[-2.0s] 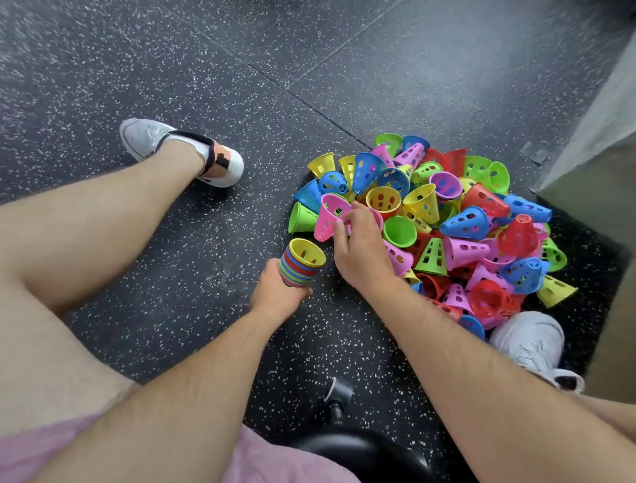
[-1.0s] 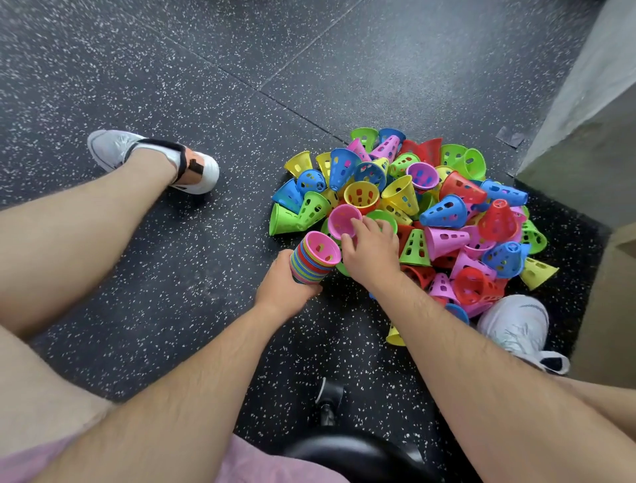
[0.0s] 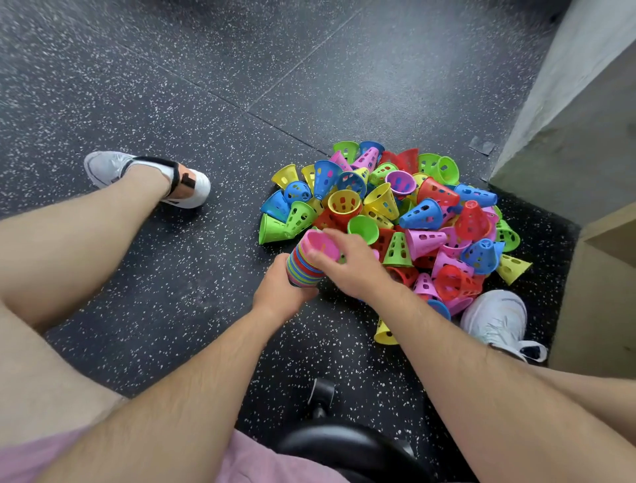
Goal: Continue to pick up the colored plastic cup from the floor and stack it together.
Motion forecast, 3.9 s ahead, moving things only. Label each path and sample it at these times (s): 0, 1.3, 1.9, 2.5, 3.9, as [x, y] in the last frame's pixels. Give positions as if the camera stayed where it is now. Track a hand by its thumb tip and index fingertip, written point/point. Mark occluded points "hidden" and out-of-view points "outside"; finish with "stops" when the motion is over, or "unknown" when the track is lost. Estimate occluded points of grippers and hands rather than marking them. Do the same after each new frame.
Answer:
stack of multicolored cups: [309, 262] [311, 277] [317, 273] [371, 301] [361, 296]
pink plastic cup: [321, 246] [321, 267] hidden hidden hidden
pink plastic cup: [375, 255] [358, 243] [327, 262] [383, 293] hidden
red plastic cup: [417, 300] [417, 300] [417, 300] [406, 305] [373, 286]
blue plastic cup: [438, 309] [438, 309] [438, 309] [438, 309] [419, 310]
left hand: [317, 294]/[298, 268] [316, 311]/[299, 285] [319, 307]/[304, 280] [361, 332]/[360, 304] [355, 332]/[347, 303]
right hand: [311, 249]/[319, 237] [380, 243]/[377, 229] [345, 272]/[341, 261] [416, 304]/[422, 319] [432, 303]/[427, 298]

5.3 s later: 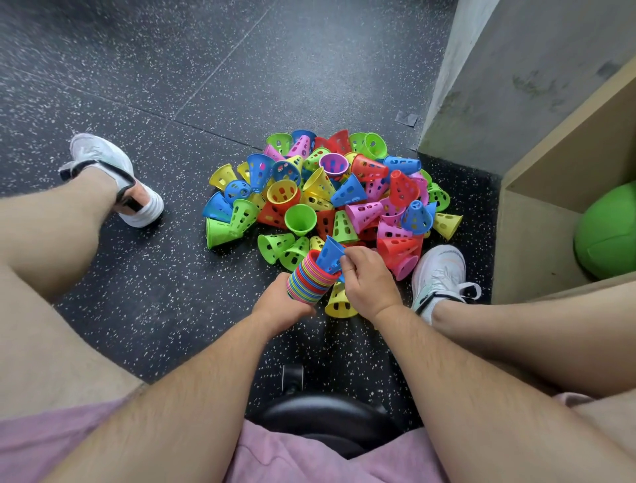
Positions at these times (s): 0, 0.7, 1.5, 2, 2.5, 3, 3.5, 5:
blue plastic cup: [331, 255] [316, 269] [316, 269] hidden hidden hidden hidden hidden
yellow plastic cup: [340, 302] [339, 300] [351, 255] [323, 264] [317, 267] [314, 266] hidden hidden
blue plastic cup: [329, 268] [329, 268] [329, 268] [341, 260] [338, 257] [329, 239] [316, 263] hidden
yellow plastic cup: [393, 288] [393, 288] [393, 288] [393, 288] [393, 288] [393, 288] [393, 288] [334, 252]
left hand: [314, 314]/[301, 288] [301, 317]/[290, 298] [303, 317]/[292, 295] [309, 312]/[299, 291] [303, 315]/[292, 293] [300, 317]/[287, 297] [305, 312]/[295, 298] [313, 314]/[305, 294]
right hand: [344, 258]/[342, 262] [347, 308]/[339, 307] [352, 251]/[365, 247] [348, 259]/[345, 263] [340, 267]/[339, 267] [346, 242]/[342, 239] [331, 260]/[332, 254] [345, 246]/[340, 253]

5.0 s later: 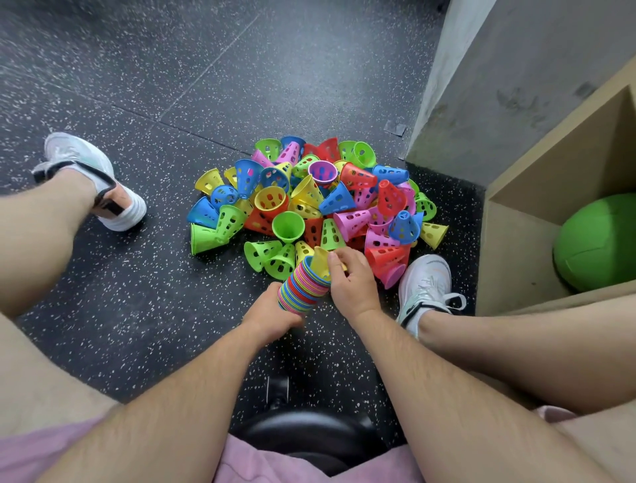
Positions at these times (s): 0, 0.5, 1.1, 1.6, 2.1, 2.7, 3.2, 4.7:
stack of multicolored cups: [303, 287] [311, 275] [316, 276] [302, 274] stops
pink plastic cup: [365, 270] [365, 270] [360, 274] [350, 252] [312, 255] [315, 263] [314, 265] hidden
red plastic cup: [383, 259] [383, 259] [383, 259] [382, 242] [337, 276] [347, 281] [351, 282] [317, 260]
left hand: [300, 324]/[292, 303] [322, 305]/[304, 274] [320, 306]/[307, 275] [311, 305]/[292, 276] stops
right hand: [333, 256]/[327, 263] [324, 261]/[328, 257] [358, 268]/[362, 284] [363, 261]/[365, 262] [324, 262]/[321, 261] [347, 288]/[344, 288] [348, 287]/[356, 278] [334, 271]/[333, 264]

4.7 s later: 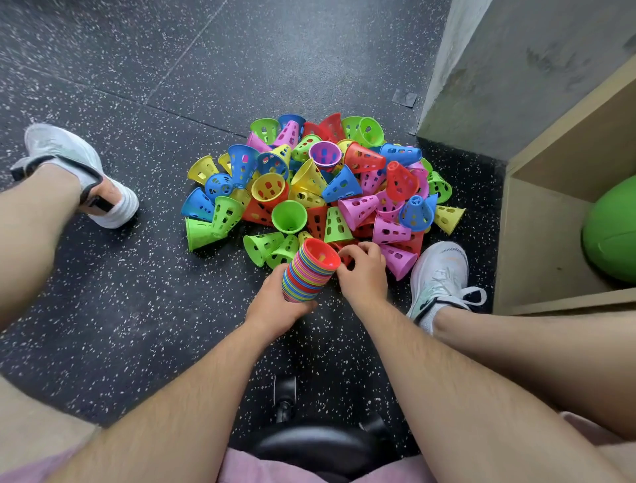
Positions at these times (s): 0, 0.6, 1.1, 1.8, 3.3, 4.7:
stack of multicolored cups: [309, 271] [307, 277] [299, 274] [279, 266] [265, 257] [261, 259]
red plastic cup: [346, 249] [363, 251] [321, 245] [290, 251] hidden hidden
yellow plastic cup: [304, 237] [304, 237] [308, 250] [313, 266] [276, 239] hidden
green plastic cup: [289, 216] [289, 216] [289, 216] [289, 216] [290, 215] [272, 237]
left hand: [317, 306]/[300, 272] [313, 313]/[297, 279] [306, 311]/[289, 279] [289, 301]/[270, 268] [278, 293]/[254, 266] [276, 293]/[253, 267]
right hand: [340, 264]/[339, 257] [342, 251]/[374, 245] [315, 239]/[326, 228] [310, 241]/[326, 260] [303, 234]/[293, 228] [287, 240]/[283, 236]

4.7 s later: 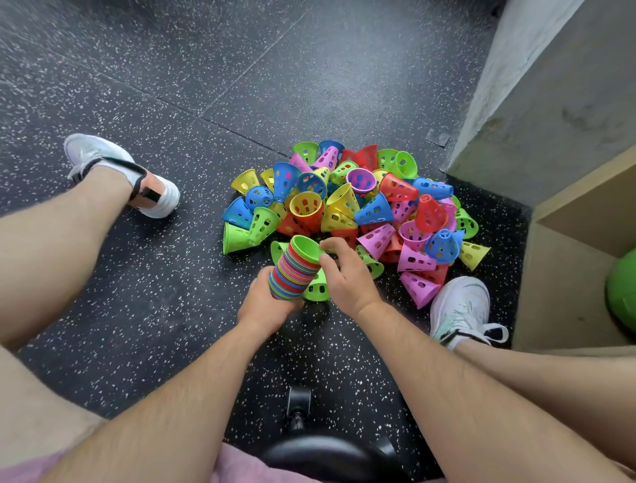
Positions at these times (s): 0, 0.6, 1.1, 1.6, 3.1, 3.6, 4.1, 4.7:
stack of multicolored cups: [294, 269] [285, 271] [291, 269] [261, 265] [216, 256] [202, 264] [225, 265] [232, 258]
green plastic cup: [317, 287] [318, 277] [327, 228] [258, 240] hidden hidden hidden hidden
green plastic cup: [278, 251] [278, 251] [278, 251] hidden [180, 223] [157, 234] [200, 234] hidden
green plastic cup: [237, 239] [237, 239] [237, 239] [237, 239] [237, 239] [229, 235] [238, 203] [240, 234]
left hand: [305, 303]/[285, 276] [292, 309]/[271, 281] [298, 306]/[278, 277] [274, 299]/[250, 277] [241, 285]/[211, 274] [223, 293]/[192, 283] [238, 296]/[210, 280] [249, 291]/[220, 275]
right hand: [324, 255]/[320, 250] [323, 285]/[331, 267] [330, 223]/[347, 215] [283, 234]/[284, 223] [250, 220]/[243, 215] [249, 242]/[230, 230] [260, 200]/[259, 198] [268, 235]/[261, 215]

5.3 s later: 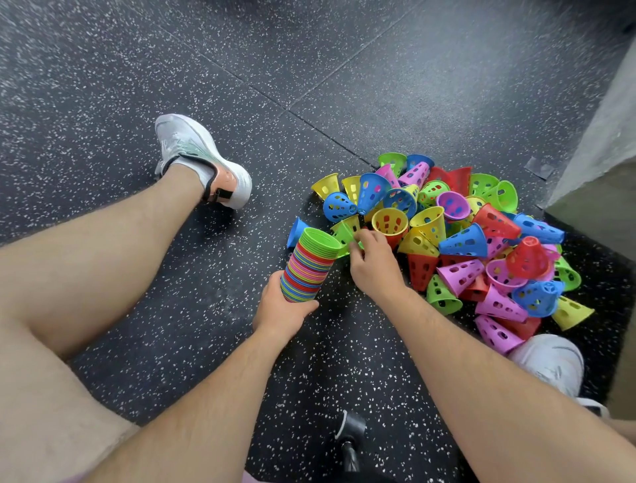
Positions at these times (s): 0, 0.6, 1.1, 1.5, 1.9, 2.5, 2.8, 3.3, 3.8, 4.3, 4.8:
stack of multicolored cups: [309, 265] [304, 266] [287, 261] [297, 261] [333, 253] [339, 262] [335, 259] [344, 263] [357, 270] [359, 256] [356, 254]
green plastic cup: [345, 236] [311, 242] [288, 233] [303, 234] hidden hidden hidden hidden hidden hidden hidden
blue plastic cup: [297, 232] [297, 232] [297, 232] [313, 212] [359, 212] [354, 235] [349, 232] [362, 238] [376, 251] hidden hidden
red plastic cup: [370, 239] [370, 239] [370, 239] [370, 239] [370, 239] [370, 239] [372, 236] [391, 245] [397, 235] [380, 234] [373, 232]
left hand: [320, 305]/[294, 281] [318, 303]/[291, 281] [303, 298]/[275, 280] [310, 299]/[283, 280] [347, 290]/[318, 266] [343, 302]/[322, 275] [344, 299]/[320, 273] [348, 305]/[327, 275] [361, 311]/[340, 282] [366, 290]/[339, 259] [356, 289]/[338, 255]
right hand: [352, 242]/[352, 241] [322, 245]/[326, 250] [314, 227]/[293, 204] [324, 214]/[329, 215] [361, 209]/[369, 215] [378, 264]/[365, 239] [373, 257]/[365, 239] [403, 242]/[404, 243] [406, 235]/[405, 235] [387, 237]/[388, 229] [394, 244]/[395, 235]

